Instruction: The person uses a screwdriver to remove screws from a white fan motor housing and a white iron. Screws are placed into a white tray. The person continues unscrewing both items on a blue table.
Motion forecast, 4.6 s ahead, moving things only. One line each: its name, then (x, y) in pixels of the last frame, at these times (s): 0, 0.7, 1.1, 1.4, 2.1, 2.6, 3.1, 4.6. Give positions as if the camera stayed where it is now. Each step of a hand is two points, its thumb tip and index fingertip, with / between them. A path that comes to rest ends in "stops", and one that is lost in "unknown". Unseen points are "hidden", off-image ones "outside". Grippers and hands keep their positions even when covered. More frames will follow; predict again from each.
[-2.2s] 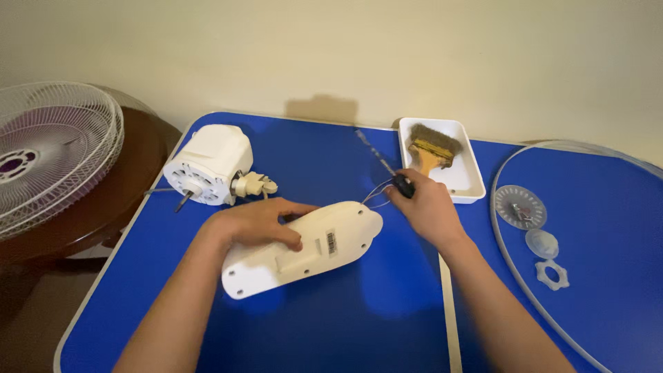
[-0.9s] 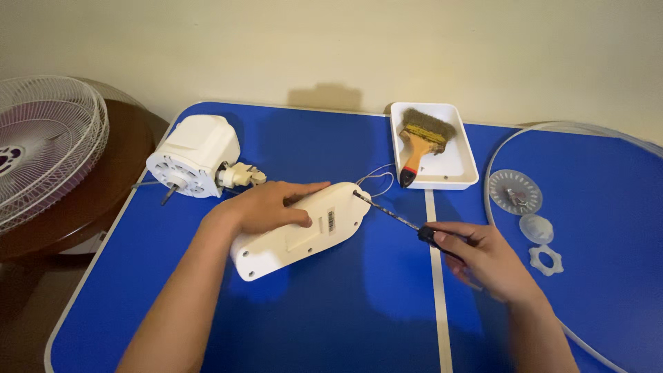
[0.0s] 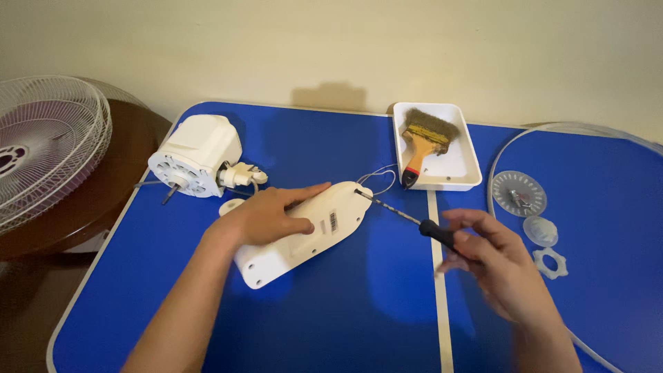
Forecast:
black and red screwdriver: (426, 226) (419, 217) (420, 213) (421, 211) (421, 208) (424, 207) (426, 206) (422, 211)
white plastic fan base: (305, 233) (306, 225) (307, 224) (310, 220) stops
small metal screw: (356, 191) (355, 177) (357, 176) (360, 174) stops
left hand: (309, 230)/(328, 184) (315, 227)/(330, 171) (317, 222)/(328, 171) (327, 199)/(329, 168) stops
right hand: (459, 231)/(444, 215) (462, 226)/(437, 231) (436, 236)/(448, 205) (477, 212)/(442, 207) (458, 217)/(468, 198) (460, 222)/(476, 191) (445, 227)/(467, 189) (458, 216)/(444, 204)

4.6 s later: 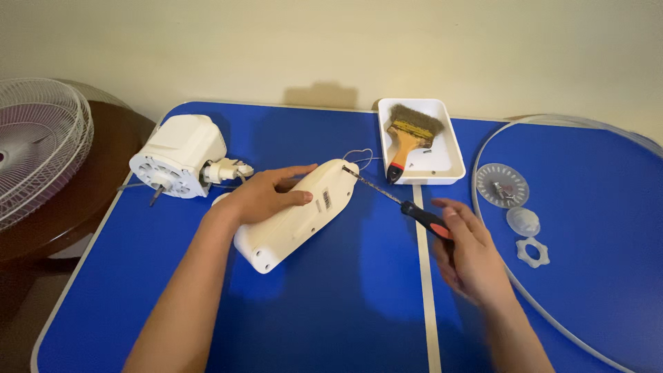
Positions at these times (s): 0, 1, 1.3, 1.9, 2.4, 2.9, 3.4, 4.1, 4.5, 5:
black and red screwdriver: (405, 206) (402, 210) (395, 216) (402, 212) (398, 216) (397, 216) (398, 213) (394, 213) (400, 209) (396, 215)
right hand: (439, 210)/(427, 199) (432, 229)/(442, 208) (431, 219)/(406, 225) (437, 218)/(420, 212) (424, 216)/(417, 206) (431, 220)/(419, 208) (433, 214)/(408, 219) (425, 219)/(400, 219) (437, 214)/(415, 216) (430, 215)/(406, 215)

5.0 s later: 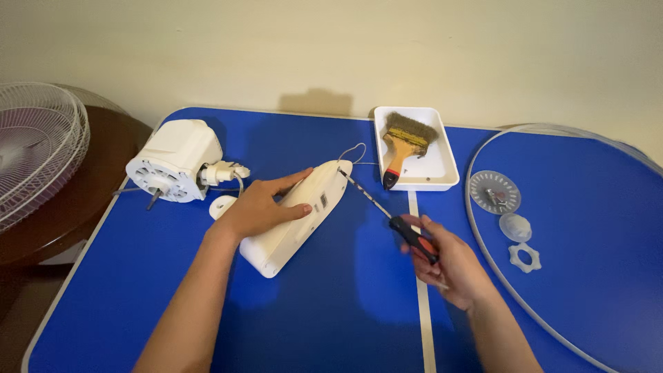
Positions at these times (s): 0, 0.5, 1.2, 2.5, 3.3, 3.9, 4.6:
black and red screwdriver: (394, 221) (389, 224) (353, 181) (399, 205) (401, 213) (405, 227) (383, 216)
left hand: (311, 213)/(310, 169) (341, 205)/(321, 146) (627, 249)/(594, 67) (336, 192)/(296, 140) (313, 217)/(308, 175) (318, 212)/(308, 175) (316, 211)/(305, 172)
right hand: (427, 221)/(403, 221) (408, 234)/(394, 230) (429, 237)/(417, 233) (434, 217)/(426, 207) (440, 217)/(422, 219) (429, 245)/(424, 228) (356, 202)/(362, 187)

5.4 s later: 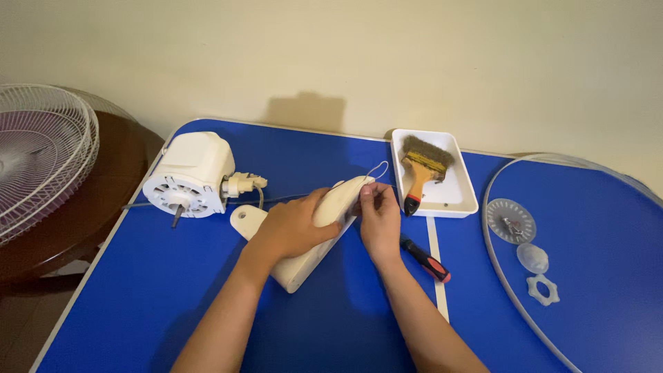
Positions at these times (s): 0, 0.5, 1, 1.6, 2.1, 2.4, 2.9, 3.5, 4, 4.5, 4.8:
black and red screwdriver: (406, 243) (406, 243) (406, 243) (406, 243) (414, 242) (428, 248) (430, 249) (429, 241) (421, 254) stops
white plastic fan base: (315, 232) (319, 231) (327, 229) (330, 225) (315, 238) (311, 230) stops
small metal screw: (366, 188) (377, 189) (482, 210) (440, 225) stops
left hand: (338, 229)/(324, 188) (340, 227)/(327, 186) (344, 225)/(331, 183) (348, 222)/(332, 179) (334, 232)/(326, 200) (330, 215)/(321, 199) (328, 212)/(320, 205) (325, 219)/(327, 198) stops
right hand: (366, 187)/(363, 190) (378, 193)/(380, 187) (480, 212)/(486, 207) (465, 226)/(462, 217) (407, 260)/(425, 260) (437, 260)/(438, 254) (439, 262)/(430, 252) (428, 264)/(425, 239) (417, 259)/(417, 248) (420, 257)/(412, 268) (416, 264)/(416, 265)

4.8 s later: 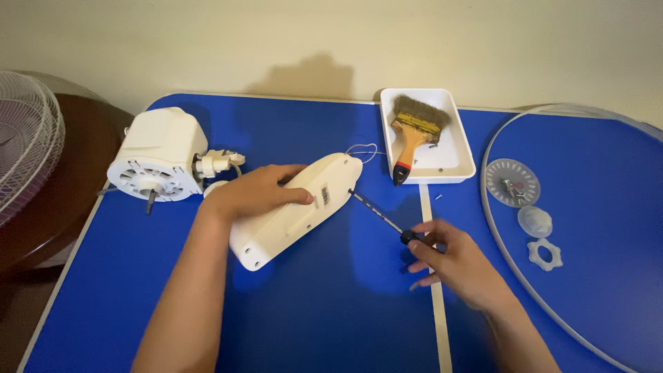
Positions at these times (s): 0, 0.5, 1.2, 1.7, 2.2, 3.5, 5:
black and red screwdriver: (405, 235) (407, 235) (401, 240) (400, 236) (402, 231) (401, 221) (395, 201)
white plastic fan base: (294, 210) (294, 213) (294, 211) (295, 209) (295, 206) (295, 204) (287, 188)
small metal screw: (351, 191) (351, 193) (350, 191) (350, 188) (350, 184) (349, 177) (344, 165)
left hand: (310, 199)/(311, 173) (310, 200)/(308, 176) (309, 199)/(306, 175) (310, 197)/(307, 172) (312, 197)/(308, 170) (314, 196)/(305, 163) (318, 180)/(315, 144)
right hand: (412, 239)/(413, 239) (418, 246)/(419, 242) (404, 232)/(408, 256) (400, 243)/(406, 238) (405, 240)/(409, 239) (414, 229)/(420, 220) (424, 212)/(413, 206)

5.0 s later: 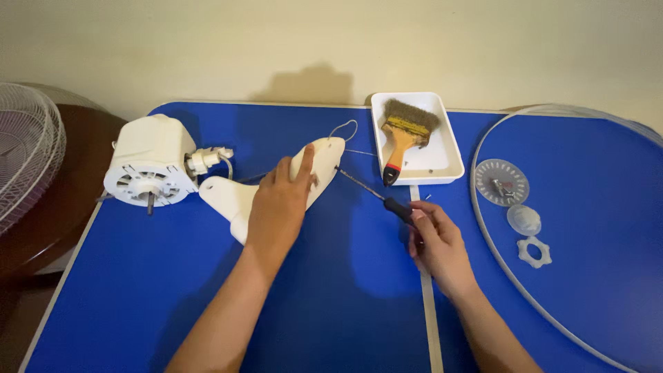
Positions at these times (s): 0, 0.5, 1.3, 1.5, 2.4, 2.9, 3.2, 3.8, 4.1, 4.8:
black and red screwdriver: (388, 203) (392, 206) (392, 209) (394, 208) (389, 216) stops
left hand: (312, 184)/(308, 148) (313, 171)/(311, 141) (313, 173)/(311, 143) stops
right hand: (417, 213)/(406, 208) (409, 222)/(422, 200) (423, 214)/(409, 213) (411, 227)/(421, 202) (405, 233)/(406, 210) (400, 230)/(404, 212) (401, 236)/(408, 209) (409, 225)/(397, 218) (413, 223)/(400, 220) (397, 229)/(394, 216)

